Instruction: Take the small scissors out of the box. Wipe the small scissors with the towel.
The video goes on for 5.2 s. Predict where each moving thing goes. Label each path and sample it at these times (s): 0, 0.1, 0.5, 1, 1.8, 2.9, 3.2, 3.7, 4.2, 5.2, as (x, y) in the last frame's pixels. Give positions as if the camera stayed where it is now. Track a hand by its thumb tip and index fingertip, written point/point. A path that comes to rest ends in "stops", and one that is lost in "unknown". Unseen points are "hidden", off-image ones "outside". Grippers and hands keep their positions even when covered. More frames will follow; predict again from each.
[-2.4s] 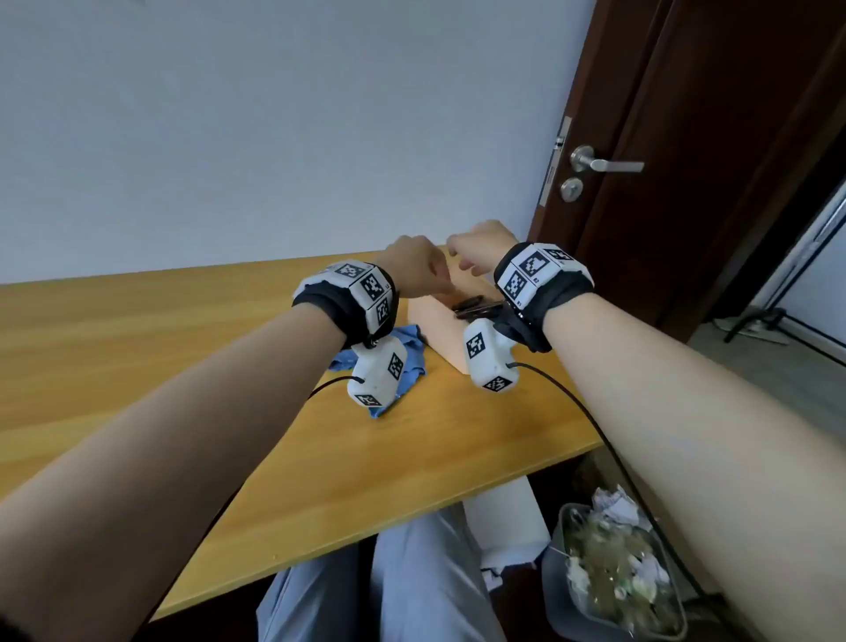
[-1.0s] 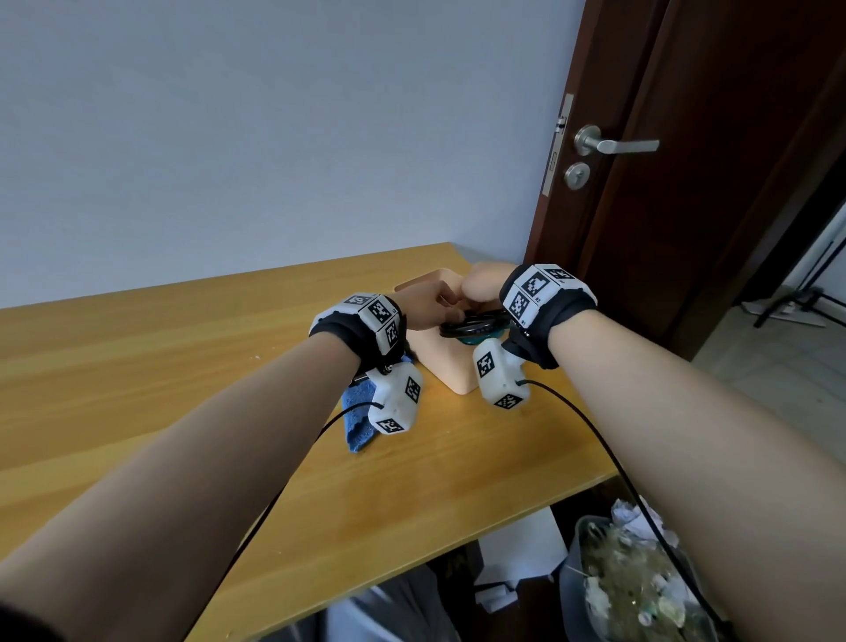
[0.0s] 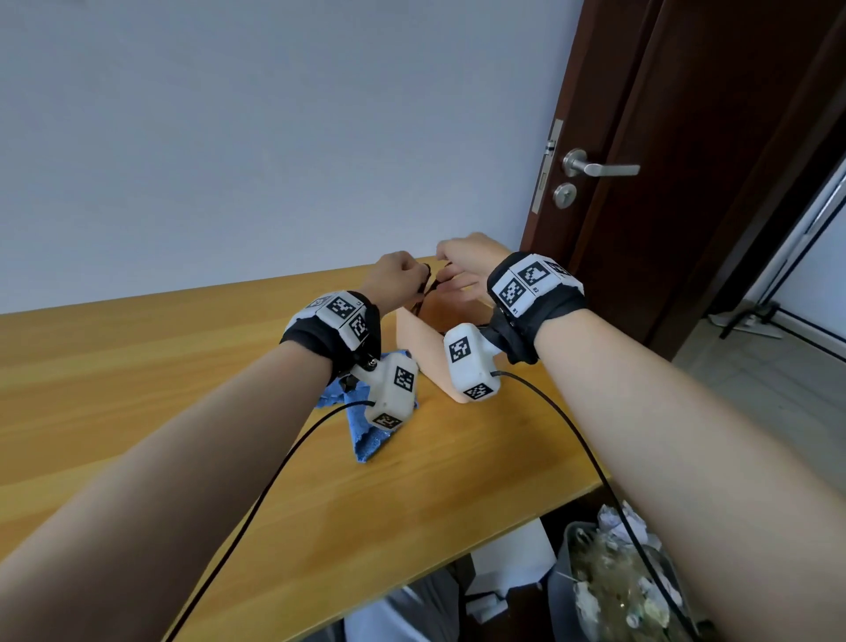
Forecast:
small black-handled scissors: (428, 285) (418, 286) (365, 283) (302, 326) (290, 361) (268, 346) (265, 335) (238, 260) (232, 232) (229, 244)
blue towel: (361, 413) (361, 413) (361, 413) (361, 413) (361, 413) (361, 413) (299, 393) (271, 353) (247, 309) (219, 289)
left hand: (421, 266)/(422, 275) (413, 253)/(413, 263) (336, 233)/(343, 248) (261, 284)/(269, 299) (242, 366)/(241, 369) (264, 343)/(269, 348) (259, 333)/(263, 336) (230, 258)/(236, 261) (223, 232)/(231, 232) (221, 246)/(226, 250)
right hand: (444, 258)/(443, 261) (422, 249)/(422, 257) (356, 232)/(361, 241) (321, 308)/(326, 313) (314, 363)/(326, 348) (363, 399)/(332, 409) (371, 436)/(345, 439) (329, 299)/(302, 295) (302, 246)/(285, 226) (261, 249)/(261, 235)

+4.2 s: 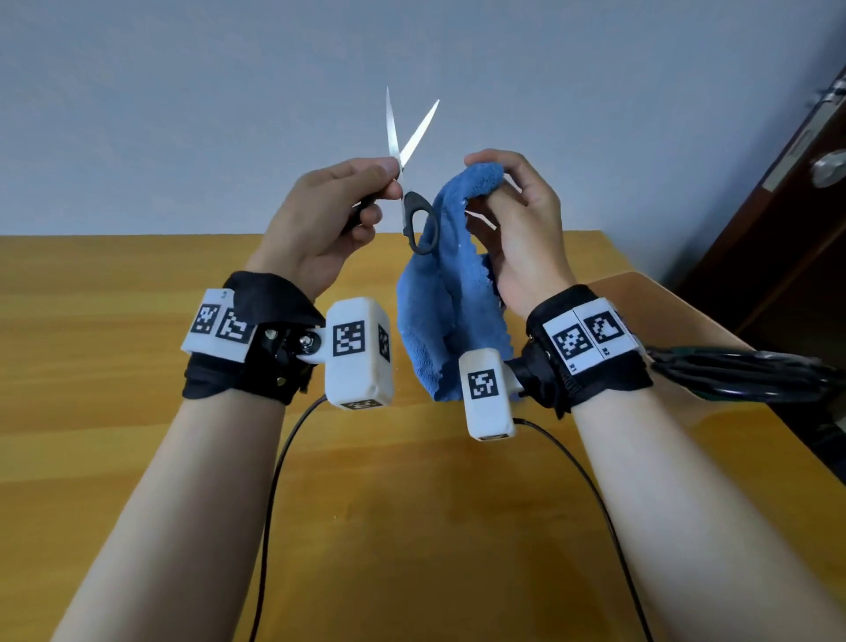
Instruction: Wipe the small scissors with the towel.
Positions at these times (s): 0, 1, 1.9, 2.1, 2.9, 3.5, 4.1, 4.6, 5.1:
small black-handled scissors: (399, 173) (389, 189) (393, 203) (388, 198) (400, 202) (396, 196) stops
blue towel: (447, 298) (408, 278) (402, 272) (403, 268) (416, 275) (416, 269) (414, 266) (406, 270) (408, 271)
left hand: (389, 172)/(398, 173) (379, 190)/(384, 196) (387, 199)/(374, 210) (381, 192)/(372, 203) (395, 194)/(387, 199) (392, 190)/(385, 192) stops
right hand: (481, 202)/(469, 172) (422, 200)/(428, 181) (405, 206)/(428, 191) (401, 196)/(429, 187) (419, 192)/(434, 174) (432, 185)/(451, 170) (429, 170)/(450, 161) (413, 183)/(426, 158) (412, 180)/(427, 148)

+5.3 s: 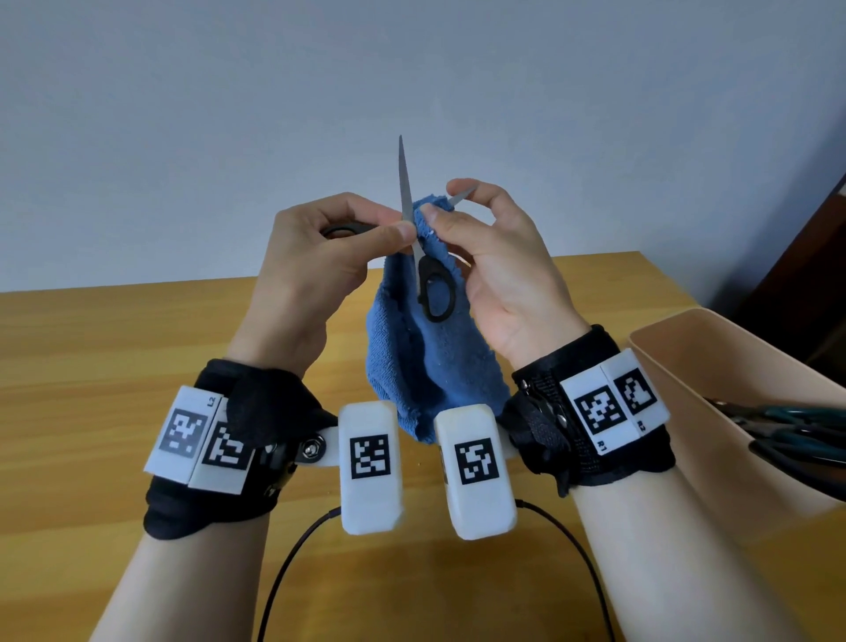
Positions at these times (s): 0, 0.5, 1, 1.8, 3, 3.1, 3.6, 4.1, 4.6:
small black-handled scissors: (414, 237) (406, 219) (402, 226) (400, 226) (383, 227) (379, 225) (386, 226) (390, 237) (386, 239)
blue towel: (427, 344) (427, 337) (421, 346) (418, 349) (411, 352) stops
left hand: (406, 228)/(400, 233) (404, 218)/(406, 224) (393, 216)/(392, 223) (393, 210)/(391, 214) (376, 209)/(372, 213) (373, 207)/(369, 212) (379, 210)/(374, 220) (384, 217)/(378, 225) (386, 217)/(380, 225)
right hand: (426, 215)/(445, 188) (417, 222)/(442, 189) (418, 247)/(433, 212) (406, 239)/(422, 211) (411, 231)/(423, 214) (418, 227)/(436, 213) (401, 242)/(413, 212) (396, 275)/(401, 229) (392, 270)/(399, 228)

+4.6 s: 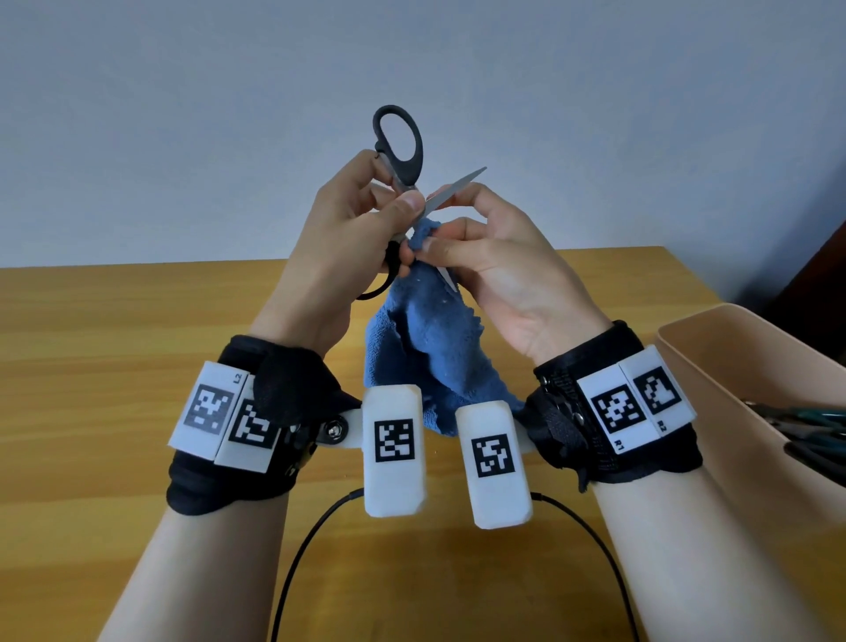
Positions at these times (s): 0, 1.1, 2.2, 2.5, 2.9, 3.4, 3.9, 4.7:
small black-handled scissors: (414, 221) (394, 204) (375, 205) (395, 216) (423, 205) (425, 206) (406, 210) (377, 204)
blue towel: (428, 336) (440, 341) (463, 317) (434, 331) (437, 336) (432, 340) (425, 341) (430, 348)
left hand: (414, 198)/(409, 206) (386, 186)/(372, 197) (371, 184)/(364, 194) (397, 188)/(383, 196) (421, 182)/(428, 196) (424, 185)/(427, 198) (405, 183)/(405, 192) (368, 167)/(370, 179)
right hand: (419, 253)/(426, 210) (427, 258)/(434, 214) (473, 205)/(487, 181) (427, 226)/(441, 202) (421, 227)/(436, 207) (423, 232)/(441, 205) (415, 243)/(441, 218) (418, 287)/(439, 249)

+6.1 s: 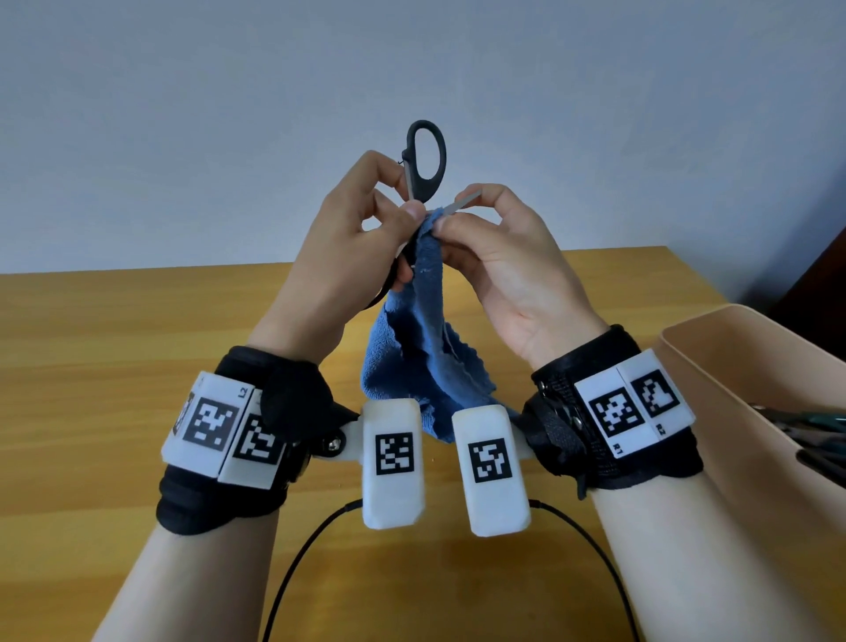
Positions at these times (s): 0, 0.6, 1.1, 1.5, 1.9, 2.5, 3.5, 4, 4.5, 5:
small black-handled scissors: (420, 218) (424, 222) (390, 220) (404, 231) (371, 218) (358, 213) (396, 254) (403, 265) (406, 244) (406, 251)
blue towel: (420, 338) (423, 336) (436, 340) (433, 335) (430, 328) (443, 297) (452, 301) (451, 322) (449, 340) (446, 349)
left hand: (415, 202)/(411, 203) (419, 205)/(415, 204) (385, 191)/(377, 194) (449, 250)/(401, 209) (414, 231)/(376, 195) (398, 231)/(361, 196) (406, 238)/(397, 220) (404, 239)/(383, 244) (394, 246)/(390, 244) (406, 247)/(396, 241)
right hand: (438, 230)/(457, 197) (439, 227)/(460, 189) (477, 214)/(467, 194) (462, 206)/(460, 200) (439, 246)/(419, 226) (447, 222)/(459, 235) (461, 207)/(456, 220) (452, 227)/(444, 241) (417, 265)/(421, 263) (418, 280)/(415, 275)

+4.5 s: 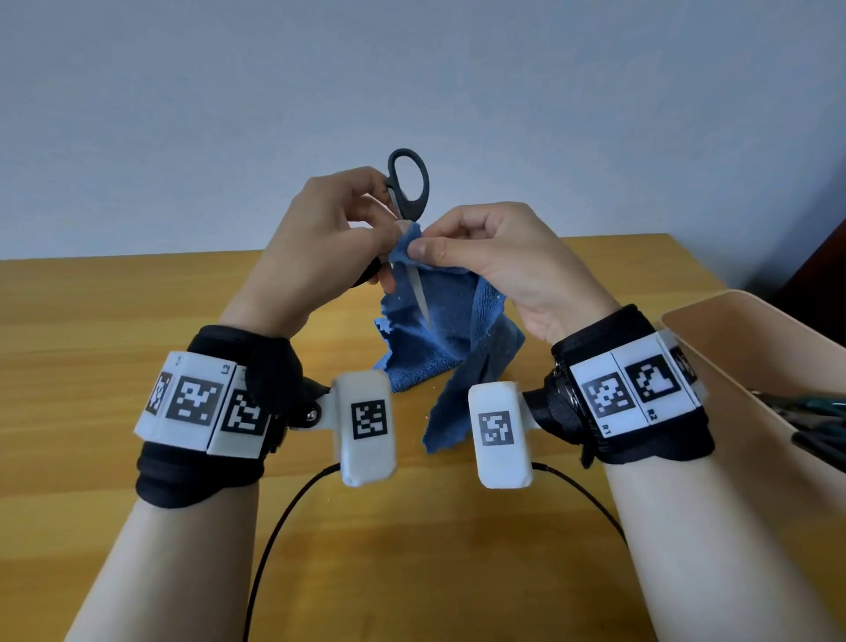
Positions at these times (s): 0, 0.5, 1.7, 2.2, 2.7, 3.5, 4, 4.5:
small black-handled scissors: (404, 228) (405, 235) (400, 250) (409, 246) (407, 257) (404, 255) (397, 251) (405, 242)
left hand: (393, 229)/(388, 228) (404, 231)/(395, 224) (404, 226)/(396, 212) (414, 229)/(403, 215) (413, 229)/(406, 218) (407, 228)/(405, 216) (402, 223)/(402, 213) (405, 221)/(405, 211)
right hand: (416, 249)/(420, 247) (416, 264)/(414, 259) (412, 259)/(412, 263) (417, 258)/(423, 267) (429, 256)/(420, 272) (428, 260)/(419, 267) (417, 258)/(413, 259) (410, 253)/(419, 256)

